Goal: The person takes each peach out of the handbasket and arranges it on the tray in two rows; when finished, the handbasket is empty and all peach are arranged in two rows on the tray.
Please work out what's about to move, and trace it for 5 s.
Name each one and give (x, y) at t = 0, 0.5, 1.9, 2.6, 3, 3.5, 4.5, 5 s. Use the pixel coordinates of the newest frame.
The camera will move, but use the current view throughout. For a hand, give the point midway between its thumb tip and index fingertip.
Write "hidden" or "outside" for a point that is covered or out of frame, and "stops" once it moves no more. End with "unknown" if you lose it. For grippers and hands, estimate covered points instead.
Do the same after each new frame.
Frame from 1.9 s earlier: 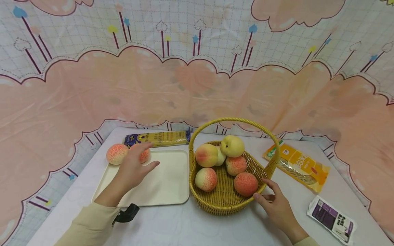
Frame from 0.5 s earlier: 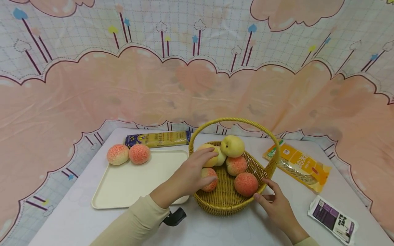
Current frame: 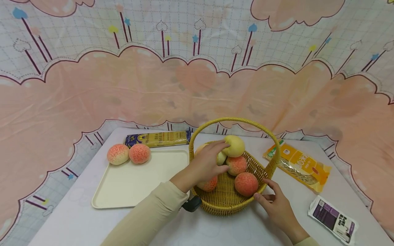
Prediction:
yellow peach with red blush: (233, 146) (233, 146) (234, 146) (239, 148) (241, 155) (236, 163) (214, 176) (191, 164)
left hand: (226, 156) (232, 149) (234, 144) (239, 145) (240, 152) (233, 161) (213, 176) (185, 165)

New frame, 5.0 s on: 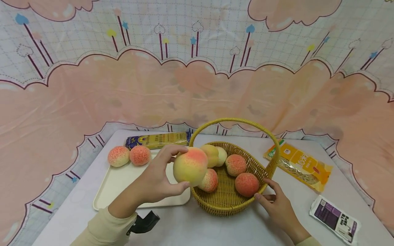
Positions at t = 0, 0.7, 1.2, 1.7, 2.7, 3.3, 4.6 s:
yellow peach with red blush: (191, 167) (167, 160) (161, 156) (156, 152) (164, 156) (163, 158) hidden
left hand: (185, 167) (161, 160) (158, 155) (152, 151) (161, 155) (160, 155) unknown

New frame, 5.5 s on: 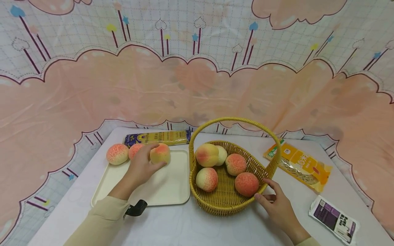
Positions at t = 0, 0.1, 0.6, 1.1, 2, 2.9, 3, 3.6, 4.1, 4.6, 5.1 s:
speckled pink and cream peach: (207, 180) (207, 180) (207, 180) (207, 180) (208, 179) (207, 184) stops
left hand: (158, 153) (160, 155) (175, 173) (200, 178) (213, 176) (211, 182) (211, 183) (210, 184) (210, 187) (210, 186) (209, 182)

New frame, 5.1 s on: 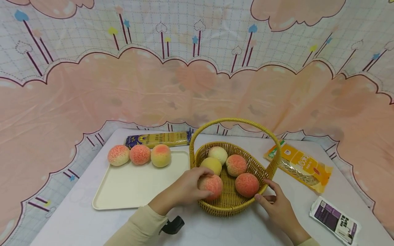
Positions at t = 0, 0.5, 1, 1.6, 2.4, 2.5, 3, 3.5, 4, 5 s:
speckled pink and cream peach: (211, 187) (201, 184) (194, 184) (191, 184) (174, 167) (174, 165) (178, 161) stops
left hand: (209, 183) (198, 181) (191, 181) (187, 184) (170, 166) (170, 164) (175, 159) stops

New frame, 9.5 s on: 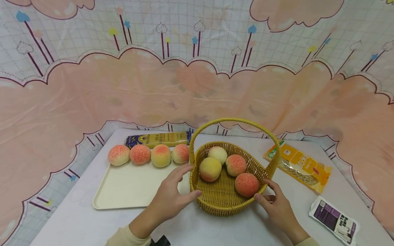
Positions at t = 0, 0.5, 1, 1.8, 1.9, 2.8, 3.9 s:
yellow peach with red blush: (210, 169) (210, 169) (211, 169) (213, 169) (213, 170) (216, 172) (218, 173)
left hand: (193, 178) (213, 174) (219, 168) (218, 168) (218, 169) (217, 171) (219, 174)

